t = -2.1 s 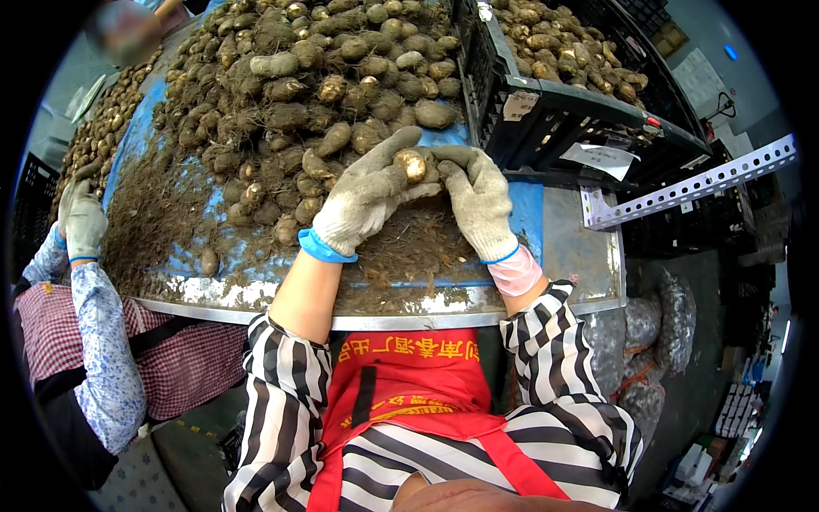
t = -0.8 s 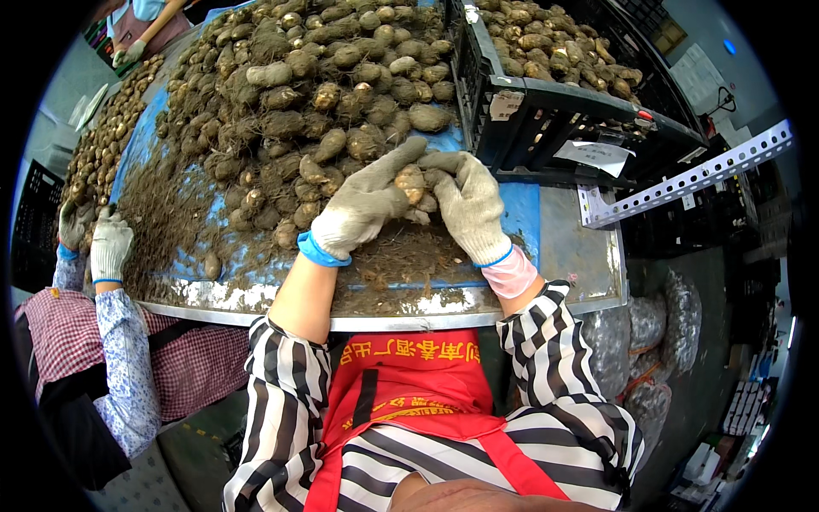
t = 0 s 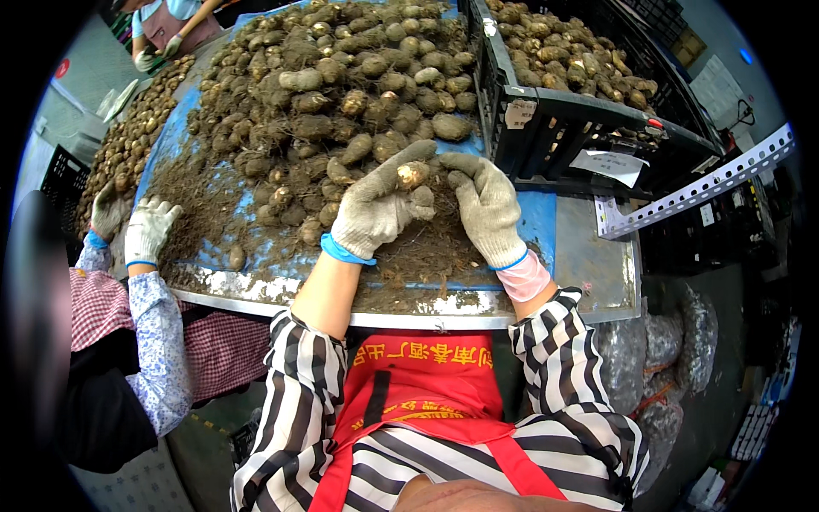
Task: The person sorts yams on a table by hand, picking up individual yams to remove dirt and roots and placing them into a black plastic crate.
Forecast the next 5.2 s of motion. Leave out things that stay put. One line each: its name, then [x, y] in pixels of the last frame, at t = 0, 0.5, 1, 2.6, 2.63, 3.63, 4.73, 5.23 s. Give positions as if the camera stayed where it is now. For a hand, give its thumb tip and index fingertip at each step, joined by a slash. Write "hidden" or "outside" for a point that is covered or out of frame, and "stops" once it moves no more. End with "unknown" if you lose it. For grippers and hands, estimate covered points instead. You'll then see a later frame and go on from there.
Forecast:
small oval brown yam: [237, 257] [237, 257] [237, 257] [237, 257] [237, 257] [433, 185] stops
left hand: [385, 162]/[427, 145] [401, 181]/[417, 160] [398, 184]/[407, 165] [211, 209]/[211, 203] [219, 218]/[215, 213] [408, 180]/[437, 172] [432, 180]/[447, 179] [456, 200]/[453, 198]
right hand: [458, 179]/[450, 161] [424, 206]/[425, 184] [428, 197]/[431, 186] [441, 201]/[436, 198] [440, 201]/[436, 197] [433, 192]/[431, 158] [464, 178]/[444, 155] [458, 185]/[445, 171]

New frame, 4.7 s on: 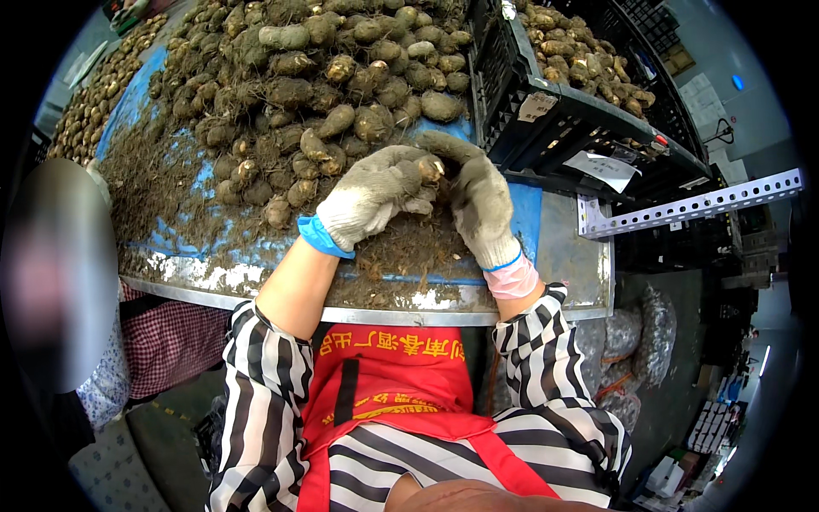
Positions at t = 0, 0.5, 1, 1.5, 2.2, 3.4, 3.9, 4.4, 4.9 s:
small oval brown yam: [429, 169] [427, 165] [425, 162] [437, 184] [420, 158] [414, 147] [408, 152] [416, 155] [407, 162]
left hand: [424, 164]/[437, 163] [444, 187]/[438, 184] [425, 166]/[430, 142] [426, 190]/[433, 156] [416, 167]/[419, 137] [390, 149]/[414, 128] [388, 149]/[410, 132] [394, 150]/[417, 134] [415, 158]/[420, 146]
right hand: [459, 164]/[437, 136] [448, 170]/[434, 154] [455, 157]/[443, 149] [455, 161]/[442, 154] [446, 159]/[438, 148] [444, 161]/[441, 144] [438, 167]/[438, 153] [455, 161]/[447, 154] [444, 168]/[442, 166]

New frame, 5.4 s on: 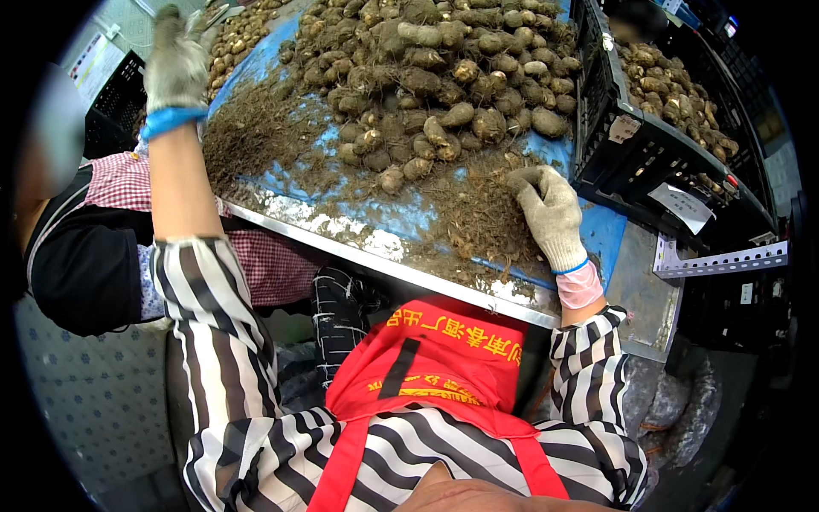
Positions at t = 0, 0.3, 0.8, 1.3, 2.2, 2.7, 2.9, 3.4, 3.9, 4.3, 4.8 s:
round hairy brown yam: [392, 180] [391, 178] [436, 162] [534, 172] [526, 157] [531, 167] [534, 167] [524, 159] [529, 164] [532, 170] [526, 163]
left hand: [175, 15]/[181, 15] [395, 176]/[387, 153] [433, 162]/[435, 135] [535, 168]/[539, 161] [521, 161]/[529, 136] [523, 175]/[527, 143] [533, 173]/[535, 154] [507, 145]/[527, 143] [523, 153]/[535, 149] [528, 162]/[539, 157] [517, 153]/[533, 149]
right hand: [518, 183]/[516, 178] [517, 187]/[515, 182] [523, 185]/[514, 165] [546, 166]/[542, 154] [536, 175]/[536, 155] [540, 169]/[542, 159] [547, 169]/[547, 165] [532, 183]/[534, 178] [535, 176]/[542, 153] [550, 175]/[549, 167] [543, 173]/[541, 154]

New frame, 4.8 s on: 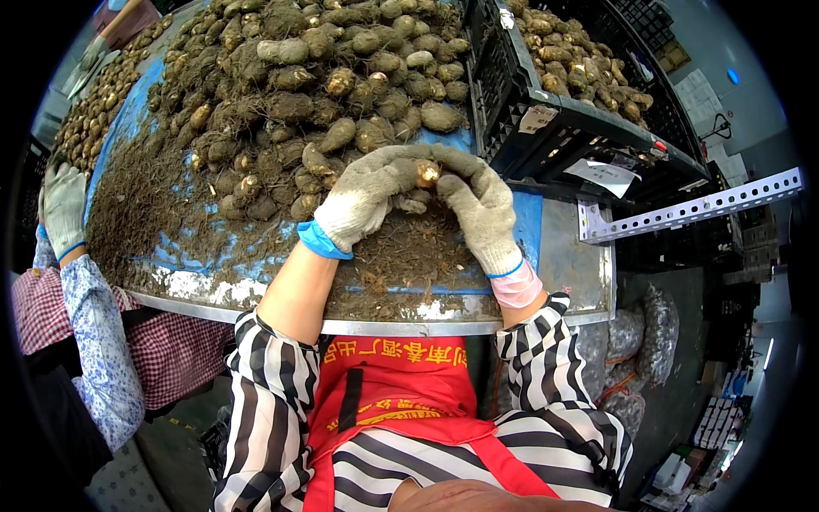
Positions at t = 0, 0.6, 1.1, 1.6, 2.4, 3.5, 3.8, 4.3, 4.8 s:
round hairy brown yam: [425, 173] [421, 172] [406, 152] [427, 174] [430, 188] [422, 179] [424, 188] [423, 193] [420, 186]
left hand: [412, 164]/[429, 153] [414, 168]/[424, 149] [400, 159]/[412, 137] [424, 184]/[423, 150] [427, 199]/[423, 147] [422, 191]/[421, 146] [425, 203]/[427, 145] [419, 206]/[424, 138] [417, 199]/[423, 141]
right hand: [445, 177]/[439, 156] [448, 178]/[445, 157] [418, 211]/[412, 197] [445, 178]/[444, 164] [445, 179]/[443, 168] [443, 176]/[443, 157] [441, 179]/[437, 166] stops

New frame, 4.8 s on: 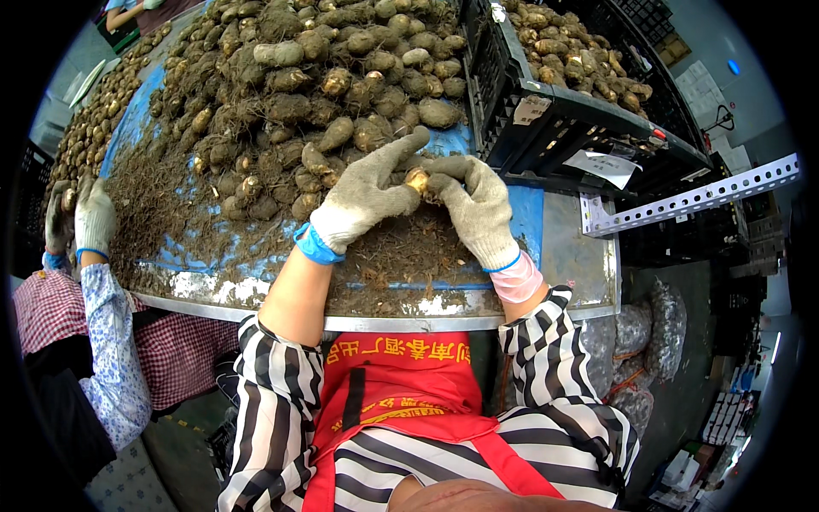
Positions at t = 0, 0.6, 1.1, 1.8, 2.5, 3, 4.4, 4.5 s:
round hairy brown yam: [417, 182] [414, 175] [415, 172] [414, 185] [411, 171] [397, 157] hidden hidden
hairy brown yam with a white tip: [248, 189] [248, 189] [248, 189] [248, 189] [248, 189] hidden [287, 187] [311, 182]
left hand: [414, 195]/[418, 137] [408, 181]/[424, 144] [394, 171]/[424, 144] [406, 192]/[431, 160] [404, 177]/[418, 144] [393, 155]/[410, 134] [292, 199]/[275, 165] [307, 198]/[291, 161]
right hand: [434, 177]/[433, 163] [439, 176]/[438, 156] [435, 173]/[433, 162] [415, 187]/[419, 185] [421, 188]/[420, 182] [454, 173]/[443, 158] [408, 197]/[403, 189] [408, 198]/[403, 190]

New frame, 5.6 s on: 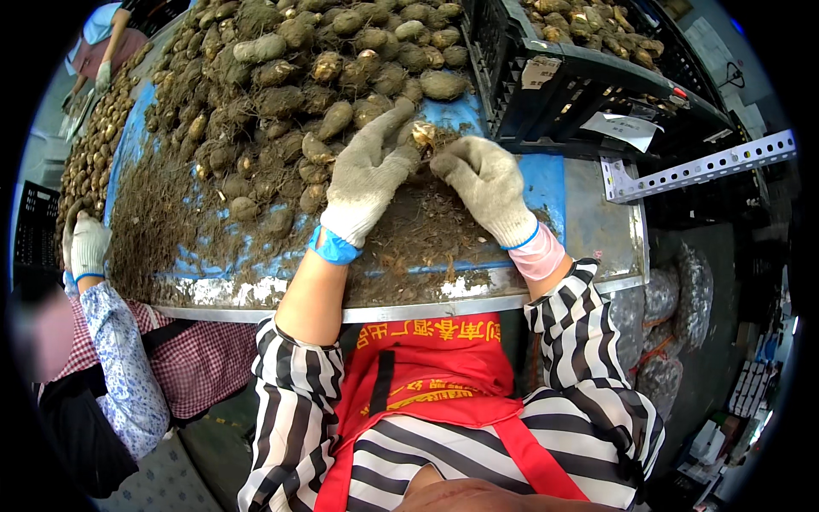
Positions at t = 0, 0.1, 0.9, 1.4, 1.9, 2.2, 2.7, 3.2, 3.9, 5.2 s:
hairy brown yam with a white tip: [417, 136] [422, 141] [409, 124] [427, 140] [419, 163] [417, 159] [424, 162] [401, 145] [421, 160] [411, 143]
left hand: [412, 148]/[407, 110] [416, 158]/[410, 119] [394, 137]/[399, 108] [416, 146]/[414, 117] [428, 163]/[424, 140] [429, 164]/[416, 113] [434, 177]/[420, 117] [401, 144]/[404, 102] [418, 149]/[428, 135] [385, 133]/[417, 126]
right hand: [434, 166]/[438, 163] [434, 155]/[442, 152] [424, 182]/[432, 186] [438, 157]/[442, 144] [442, 159]/[441, 146] [464, 145]/[458, 136] [447, 157]/[441, 147] [458, 149]/[449, 134] [443, 158]/[441, 148] [426, 166]/[431, 137]

